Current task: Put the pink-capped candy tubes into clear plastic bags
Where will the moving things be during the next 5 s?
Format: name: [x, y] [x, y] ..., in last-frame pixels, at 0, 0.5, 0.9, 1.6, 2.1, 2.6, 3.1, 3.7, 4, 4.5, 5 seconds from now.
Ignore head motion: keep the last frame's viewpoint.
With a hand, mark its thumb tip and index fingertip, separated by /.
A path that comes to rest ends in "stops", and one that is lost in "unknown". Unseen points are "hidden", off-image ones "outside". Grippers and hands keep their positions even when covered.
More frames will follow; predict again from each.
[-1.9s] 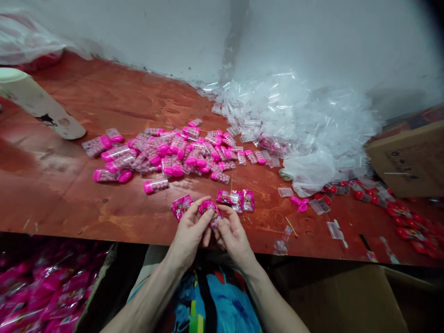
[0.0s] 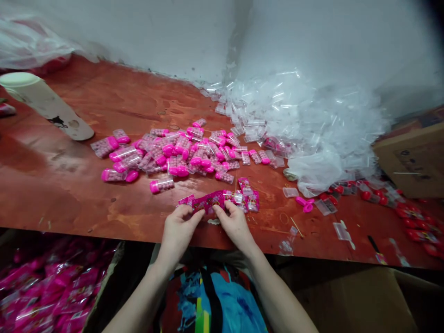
pink-capped candy tube: [264, 157] [264, 157] [264, 157] [264, 157] [264, 157] [264, 157] [264, 157] hidden hidden hidden [229, 206]
pink printed plastic bag: [216, 201] [221, 202] [218, 205] [209, 206] [211, 207] [213, 206] [215, 194] [199, 190] [204, 193] stops
pink-capped candy tube: [255, 156] [255, 156] [255, 156] [255, 156] [255, 156] [255, 156] [255, 156] [251, 162] stops
left hand: [205, 211]/[201, 217] [192, 203]/[187, 203] [193, 198]/[194, 200] [209, 209]/[206, 221] [213, 208]/[211, 220] [215, 203]/[211, 220] [218, 193]/[212, 202] [199, 190]/[196, 189] [205, 190]/[204, 192] [204, 193]/[207, 192] [201, 193]/[204, 194]
right hand: [214, 206]/[215, 212] [219, 208]/[222, 216] [217, 210]/[218, 217] [217, 211]/[217, 216] [215, 212]/[215, 219] [221, 207]/[220, 220] [240, 188]/[237, 189] [253, 172]/[252, 161] [258, 184]/[250, 170] [251, 172]/[250, 170] [230, 199]/[225, 193]

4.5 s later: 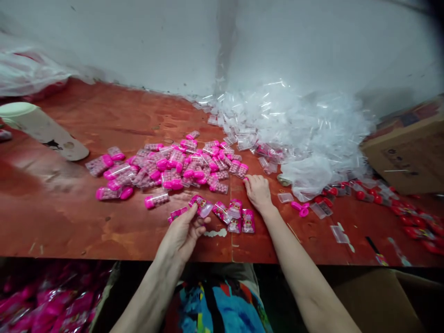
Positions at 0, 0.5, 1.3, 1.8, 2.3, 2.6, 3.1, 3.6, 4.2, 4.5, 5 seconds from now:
pink-capped candy tube: hidden [224, 218] [219, 223] [214, 227] [214, 223] [215, 226] [214, 224] [212, 222] [232, 212] [255, 197] [255, 197]
pink printed plastic bag: [201, 206] [200, 206] [203, 210] [201, 209] [201, 213] [204, 211] [201, 214] [211, 219] [233, 212] [255, 197] [255, 197]
left hand: [198, 207]/[201, 205] [196, 206]/[199, 207] [213, 216]/[218, 227] [209, 217]/[210, 229] [210, 221]/[209, 241] [212, 220]/[213, 233] [211, 220]/[210, 238] [216, 231]/[218, 251] [196, 218]/[203, 225] [185, 216]/[189, 219] [206, 222]/[202, 237]
right hand: [246, 181]/[245, 178] [223, 212]/[219, 205] [212, 228]/[214, 208] [211, 237]/[213, 212] [214, 231]/[214, 212] [210, 237]/[213, 212] [213, 234]/[214, 211] [216, 233]/[215, 212] [231, 226]/[237, 203] [204, 238]/[206, 218] [217, 229]/[211, 215]

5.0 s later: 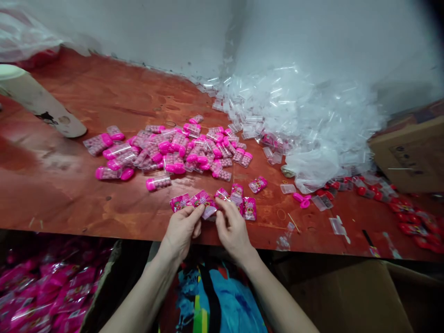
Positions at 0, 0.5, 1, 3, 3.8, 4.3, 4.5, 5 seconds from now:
pink-capped candy tube: [246, 159] [246, 159] [245, 156] hidden [232, 203] [252, 192] stops
pink printed plastic bag: [206, 204] [222, 199] [214, 188] [206, 204] [230, 200] [250, 192] stops
pink printed plastic bag: hidden hidden hidden hidden [180, 210] [181, 207] [180, 207] [190, 201]
left hand: [209, 205]/[203, 219] [223, 194]/[221, 208] [210, 184]/[204, 197] [212, 214]/[215, 227] [209, 217]/[215, 224] [185, 213]/[184, 208] [186, 214]/[183, 205] [196, 203]/[193, 210]
right hand: [219, 213]/[213, 199] [225, 194]/[220, 191] [242, 154]/[251, 148] unknown

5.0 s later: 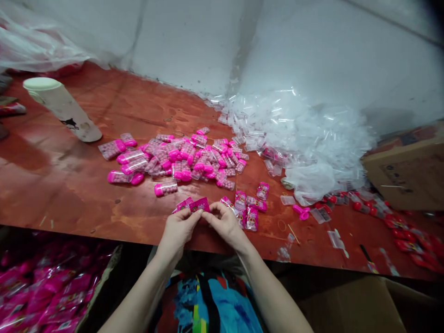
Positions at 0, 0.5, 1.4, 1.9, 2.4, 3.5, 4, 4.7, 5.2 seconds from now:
pink-capped candy tube: [226, 184] [226, 184] [226, 182] [217, 207] [217, 217] [214, 217] [256, 188] stops
pink printed plastic bag: [200, 206] [203, 202] [200, 197] [198, 200] [205, 196] [212, 212] [256, 188] stops
pink printed plastic bag: hidden hidden hidden hidden hidden [189, 210] [190, 211] [201, 206] [217, 201]
left hand: [205, 209]/[201, 216] [207, 204]/[199, 217] [202, 194]/[195, 201] [203, 197]/[196, 204] [214, 201]/[210, 216] [220, 216]/[219, 227] [189, 212]/[188, 216] [203, 211]/[202, 212] [193, 206]/[180, 190]
right hand: [202, 213]/[205, 214] [207, 206]/[208, 219] [227, 183]/[227, 181] [219, 207]/[219, 209] [220, 216]/[219, 219] [216, 226]/[216, 210] [206, 210]/[207, 206] [206, 209]/[205, 213] [222, 203]/[222, 207]

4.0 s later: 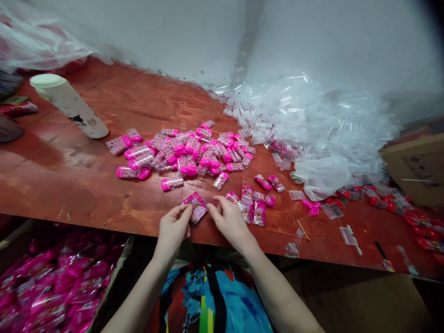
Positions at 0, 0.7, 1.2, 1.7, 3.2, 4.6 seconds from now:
pink-capped candy tube: [221, 181] [221, 181] [221, 181] [221, 181] [214, 212] [215, 216]
pink printed plastic bag: [196, 206] [206, 201] [223, 196] [212, 198] [198, 198] [207, 203]
left hand: [195, 206]/[194, 211] [209, 206]/[207, 207] [198, 201]/[185, 185] [219, 201]/[212, 213] [196, 198]/[195, 210] [215, 212]/[213, 226]
right hand: [212, 205]/[212, 200] [211, 204]/[210, 208] [227, 198]/[228, 202] [219, 199]/[220, 196] [215, 210]/[219, 196] [218, 214]/[217, 202]

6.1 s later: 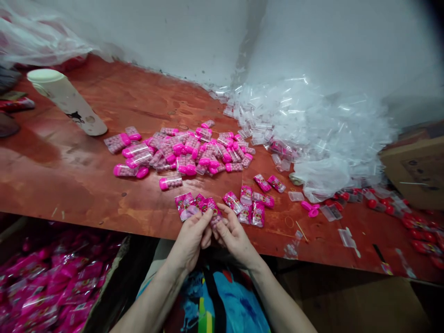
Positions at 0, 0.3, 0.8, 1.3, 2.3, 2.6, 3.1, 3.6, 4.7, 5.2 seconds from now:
pink-capped candy tube: [214, 213] [214, 215] [212, 215] [216, 217] [219, 230] [221, 228] [260, 189] stops
pink printed plastic bag: [212, 210] [212, 212] [211, 213] [215, 215] [219, 230] [221, 228] [260, 189] stops
pink printed plastic bag: [200, 203] [200, 203] [200, 203] [200, 203] [200, 203] [200, 203] [200, 203] [203, 205] [210, 201] [219, 198]
left hand: [213, 209]/[213, 226] [214, 209]/[213, 221] [209, 210]/[212, 222] [221, 221]/[219, 229] [212, 226]/[219, 219] [215, 222]/[223, 218] [188, 213]/[190, 208] [192, 215]/[192, 229] [214, 209]/[209, 219] [222, 199]/[217, 213]
right hand: [218, 223]/[216, 207] [218, 225]/[219, 207] [216, 220]/[213, 208] [216, 233]/[218, 211] [223, 246]/[219, 222] [228, 246]/[222, 221] [225, 216]/[221, 202] [209, 215]/[202, 207] [220, 204]/[217, 194] [225, 200]/[220, 192]

